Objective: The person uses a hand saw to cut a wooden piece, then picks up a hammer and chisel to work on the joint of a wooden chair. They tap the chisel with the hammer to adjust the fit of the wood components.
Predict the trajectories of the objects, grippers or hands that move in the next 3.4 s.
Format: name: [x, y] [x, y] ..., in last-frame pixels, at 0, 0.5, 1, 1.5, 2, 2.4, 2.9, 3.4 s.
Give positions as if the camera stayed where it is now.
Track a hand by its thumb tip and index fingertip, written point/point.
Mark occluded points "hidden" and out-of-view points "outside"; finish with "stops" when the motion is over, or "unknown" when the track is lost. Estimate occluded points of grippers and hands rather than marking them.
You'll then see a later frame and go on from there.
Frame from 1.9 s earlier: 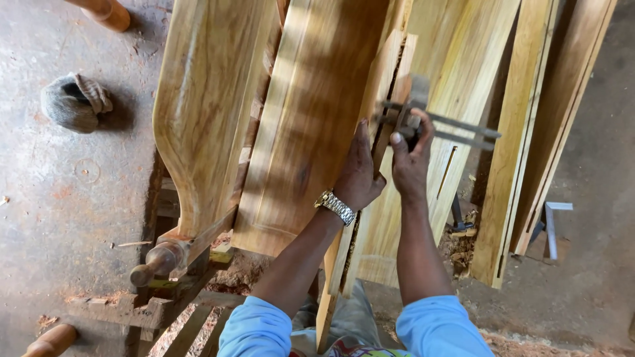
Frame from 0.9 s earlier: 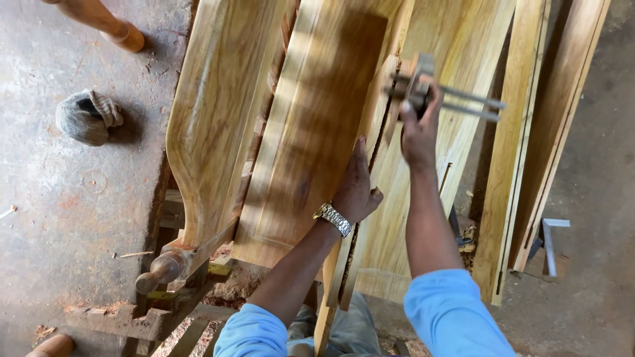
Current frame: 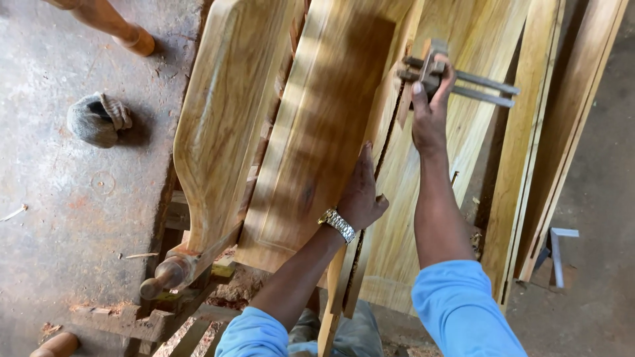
wooden grooving plane with two guide rods: [433, 73] [438, 61] [422, 101] [413, 140] [415, 139] [417, 137] [407, 167] [398, 212]
left hand: [382, 196]/[365, 144] [385, 194]/[366, 142] [383, 194]/[364, 142] [385, 193]/[364, 141] [390, 191]/[363, 140] [379, 251]/[354, 195] [379, 249]/[355, 192] [388, 250]/[351, 195]
right hand: [416, 79]/[442, 51] [419, 72]/[443, 48] [404, 114]/[427, 91] [394, 155]/[415, 133] [392, 159]/[412, 138] [396, 157]/[413, 136] [387, 186]/[403, 168] [384, 232]/[400, 208]

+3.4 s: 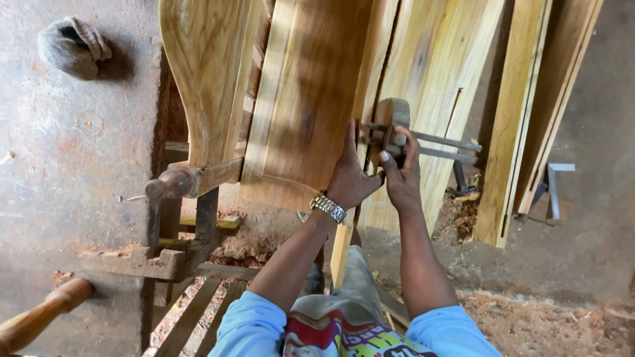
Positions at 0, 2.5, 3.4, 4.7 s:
wooden grooving plane with two guide rods: [395, 135] [293, 231] [284, 177] [355, 233]
left hand: [385, 177]/[347, 122] [309, 253]/[298, 251] [295, 199]/[284, 179] [364, 298]/[364, 295]
right hand: [381, 156]/[397, 132] outside [476, 321]/[471, 323] [434, 276]/[428, 276]

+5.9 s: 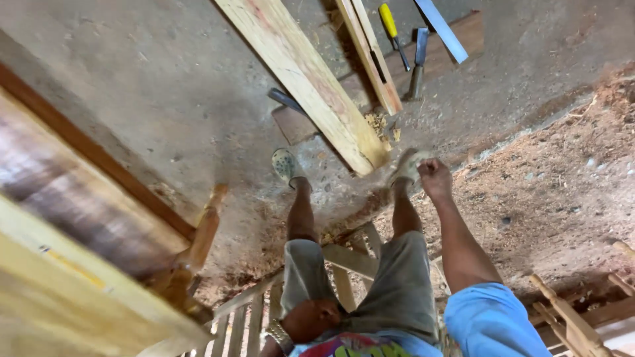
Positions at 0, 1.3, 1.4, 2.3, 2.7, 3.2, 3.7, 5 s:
yellow-handled chisel: [393, 33] outside outside outside outside outside [364, 47] [235, 326]
claw hammer with dark handle: [287, 101] [287, 101] [287, 101] [323, 33] [321, 22] outside [359, 12] outside
wide chisel with wooden handle: [419, 63] [419, 63] [419, 63] [419, 63] [419, 63] [419, 63] [419, 63] [394, 63]
long pale wooden plank: [298, 71] outside outside [222, 39] stops
left hand: [336, 320]/[330, 318] [376, 100]/[378, 105] [381, 104]/[384, 110] [347, 89]/[330, 97] [354, 97]/[346, 101] [369, 93]/[367, 88] [378, 101]/[378, 106] [302, 272]/[286, 266]
right hand: [420, 166]/[421, 167] [500, 46]/[505, 47] [509, 60]/[508, 63] [478, 46]/[476, 52] [455, 68]/[451, 74] [422, 69]/[421, 74] [492, 76]/[490, 76] [420, 9]/[400, 3]

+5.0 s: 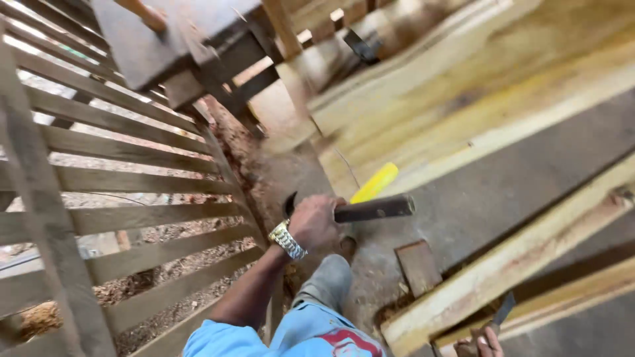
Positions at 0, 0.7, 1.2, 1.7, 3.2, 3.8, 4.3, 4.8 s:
yellow-handled chisel: [365, 191] [286, 40] [304, 59] [315, 57] [172, 23] outside [175, 4] [233, 47]
claw hammer with dark handle: [349, 212] [279, 73] [292, 74] [299, 71] [189, 52] [182, 31] [169, 38] [209, 81]
wide chisel with wooden handle: [490, 331] [493, 227] [519, 217] [440, 246] [352, 219] [299, 181] [286, 196] [292, 211]
left hand: [340, 225]/[346, 211] [268, 84]/[269, 74] [281, 85]/[284, 64] [293, 83]/[296, 70] [176, 54]/[170, 39] [173, 34]/[170, 24] [166, 36]/[163, 42] [204, 74]/[209, 68]
right hand: [478, 335]/[483, 320] [500, 243]/[501, 223] [506, 223]/[538, 220] [464, 288]/[478, 292] [368, 168]/[376, 173] [330, 116]/[339, 131] [306, 130]/[319, 149] [310, 141]/[325, 159]

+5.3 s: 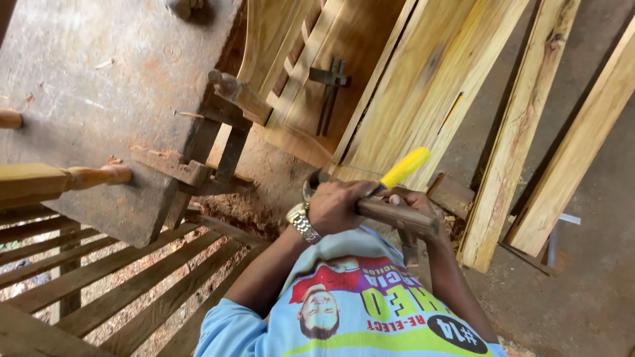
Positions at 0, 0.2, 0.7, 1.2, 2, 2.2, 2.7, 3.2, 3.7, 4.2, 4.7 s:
yellow-handled chisel: [393, 177] [408, 181] [427, 175] [444, 188] [421, 186] [418, 185] [419, 188] [414, 188] [431, 192] [459, 171] [376, 133]
claw hammer with dark handle: [372, 208] [389, 215] [348, 205] [164, 156] [205, 66] [214, 61] [222, 44] [218, 49] stops
wide chisel with wooden handle: [408, 241] [404, 239] [423, 225] [430, 229] [401, 234] [395, 236] [396, 241] [401, 244] [427, 247] [451, 219] [377, 173]
left hand: [365, 214]/[376, 181] [377, 216]/[392, 187] [349, 218]/[364, 186] [191, 161]/[146, 155] [205, 85]/[190, 54] [213, 78]/[201, 44] [211, 66]/[213, 37] [176, 34]/[161, 20] [360, 178]/[345, 135] [346, 192]/[330, 158] [345, 169]/[353, 123]
right hand: [390, 200]/[382, 197] [398, 190]/[392, 199] [410, 184]/[407, 186] [425, 191]/[425, 186] [402, 193]/[406, 188] [398, 192]/[403, 189] [398, 196]/[403, 194] [398, 195]/[402, 195] [420, 192]/[428, 200] [445, 173]/[442, 180] [348, 152]/[350, 141]

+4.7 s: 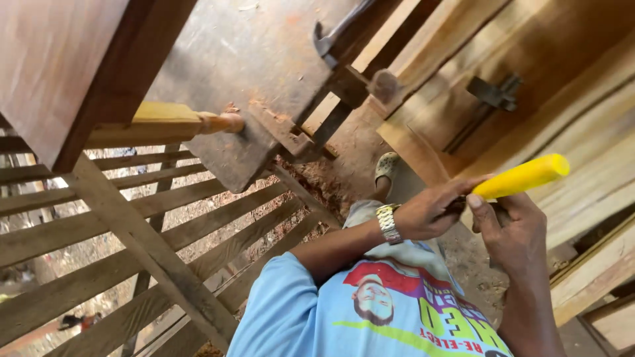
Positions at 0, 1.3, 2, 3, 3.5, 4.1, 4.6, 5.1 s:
yellow-handled chisel: [501, 184] [306, 91] stops
claw hammer with dark handle: [349, 20] [349, 43] [298, 1] [478, 282] outside outside [511, 300] [513, 302]
wide chisel with wooden handle: [493, 233] [510, 281] [532, 276] [467, 306] outside outside outside outside
left hand: [456, 212]/[489, 173] [337, 73]/[332, 53] [298, 58]/[295, 36] [479, 305]/[491, 300] [531, 354]/[589, 345] outside outside outside
right hand: [471, 200]/[475, 188] [506, 259]/[503, 250] [526, 256]/[549, 240] [462, 296]/[468, 295] outside outside [521, 283]/[511, 286] [520, 287]/[513, 287]

